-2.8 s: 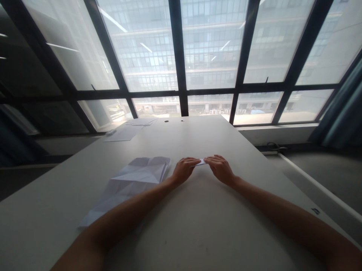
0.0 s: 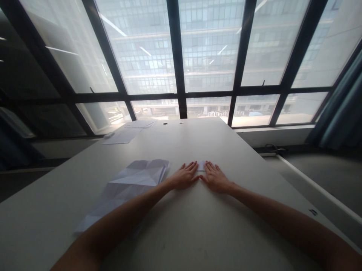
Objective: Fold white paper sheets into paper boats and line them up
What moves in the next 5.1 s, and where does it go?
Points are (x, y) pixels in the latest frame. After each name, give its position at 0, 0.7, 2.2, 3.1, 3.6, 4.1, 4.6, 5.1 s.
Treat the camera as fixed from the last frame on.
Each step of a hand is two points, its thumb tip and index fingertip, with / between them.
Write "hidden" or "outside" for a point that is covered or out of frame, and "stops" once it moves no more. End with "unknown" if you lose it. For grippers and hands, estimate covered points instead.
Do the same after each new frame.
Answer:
left hand: (200, 177)/(200, 165) (196, 173)/(200, 165) (196, 170)/(201, 166) (200, 174)/(203, 165) stops
right hand: (199, 176)/(204, 164) (199, 178)/(197, 166) (199, 179)/(195, 169) (200, 174)/(199, 166) unknown

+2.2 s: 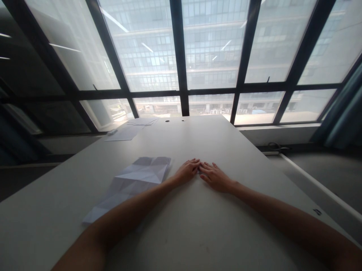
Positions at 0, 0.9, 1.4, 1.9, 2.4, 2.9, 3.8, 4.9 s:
left hand: (199, 167)/(203, 163) (202, 171)/(205, 162) (202, 172)/(205, 163) (203, 173)/(205, 163) (203, 173)/(203, 162) (203, 173)/(203, 162) (201, 170)/(203, 162) (198, 169)/(201, 162)

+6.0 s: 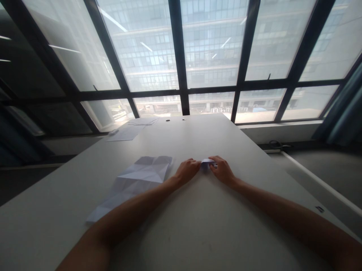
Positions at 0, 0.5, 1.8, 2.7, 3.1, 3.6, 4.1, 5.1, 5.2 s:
white paper folded into a boat: (205, 165) (204, 165) (204, 161) (204, 177) (201, 163) (202, 161) (202, 161) (202, 165) (202, 165)
left hand: (199, 166)/(201, 167) (200, 164)/(202, 153) (204, 166)/(202, 156) (206, 180)/(201, 180) (204, 165)/(203, 168) (205, 164)/(203, 167) (205, 165)/(203, 167) (206, 166)/(202, 171) (206, 166)/(203, 170)
right hand: (211, 165)/(207, 158) (210, 161)/(206, 156) (207, 165)/(204, 158) (204, 166)/(211, 172) (202, 169)/(204, 166) (202, 172)/(203, 176) (202, 173)/(205, 178) (205, 166)/(208, 172) (204, 167)/(207, 172)

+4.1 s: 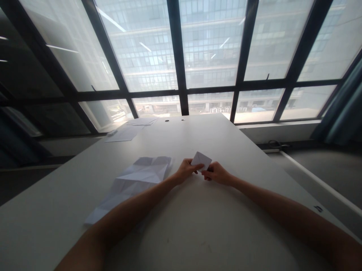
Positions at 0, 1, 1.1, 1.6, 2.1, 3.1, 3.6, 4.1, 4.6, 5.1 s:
white paper folded into a boat: (201, 161) (202, 165) (202, 165) (201, 162) (201, 162) (203, 172) (203, 171) (203, 168) (203, 157) (201, 156)
left hand: (204, 165)/(203, 167) (205, 166)/(202, 171) (205, 166)/(202, 171) (203, 163)/(203, 168) (203, 163)/(202, 168) (205, 164)/(202, 171) (204, 162)/(201, 171) (202, 160)/(201, 169) (192, 152)/(194, 153) (194, 154)/(193, 152)
right hand: (202, 173)/(205, 178) (204, 167)/(207, 172) (204, 168)/(207, 173) (203, 170)/(205, 178) (202, 175)/(206, 179) (205, 164)/(210, 171) (206, 164)/(211, 170) (207, 161)/(211, 169) (215, 153)/(217, 160) (212, 157)/(215, 157)

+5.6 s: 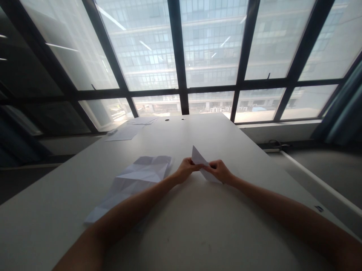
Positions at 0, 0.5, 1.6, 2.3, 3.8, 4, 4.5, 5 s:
white paper folded into a boat: (204, 165) (204, 172) (205, 166) (199, 159) (204, 162) (202, 160) (200, 158) (197, 163)
left hand: (204, 166)/(203, 164) (200, 159)/(201, 160) (204, 162)/(204, 167) (203, 162)/(202, 163) (202, 161)/(203, 162) (202, 161)/(203, 163) (195, 154)/(196, 156) (188, 149)/(189, 152)
right hand: (204, 167)/(211, 173) (204, 171)/(210, 174) (204, 165)/(207, 169) (204, 171)/(205, 172) (204, 171)/(204, 174) (203, 172)/(204, 174) (204, 170)/(206, 174) (204, 174)/(208, 179)

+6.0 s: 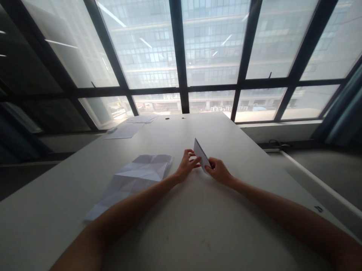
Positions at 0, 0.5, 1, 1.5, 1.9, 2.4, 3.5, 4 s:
white paper folded into a boat: (202, 157) (203, 163) (202, 164) (203, 163) (203, 163) (205, 162) (201, 154) (192, 142)
left hand: (200, 157)/(194, 152) (203, 160)/(202, 155) (203, 166)/(204, 162) (203, 165)/(203, 165) (203, 167)/(203, 165) (201, 166)/(204, 163) (197, 160)/(200, 158) (189, 137)/(188, 138)
right hand: (205, 166)/(210, 168) (199, 169)/(205, 168) (207, 164)/(209, 163) (206, 164)/(209, 164) (208, 165)/(207, 163) (210, 164)/(208, 160) (204, 157)/(205, 154) (194, 141)/(197, 140)

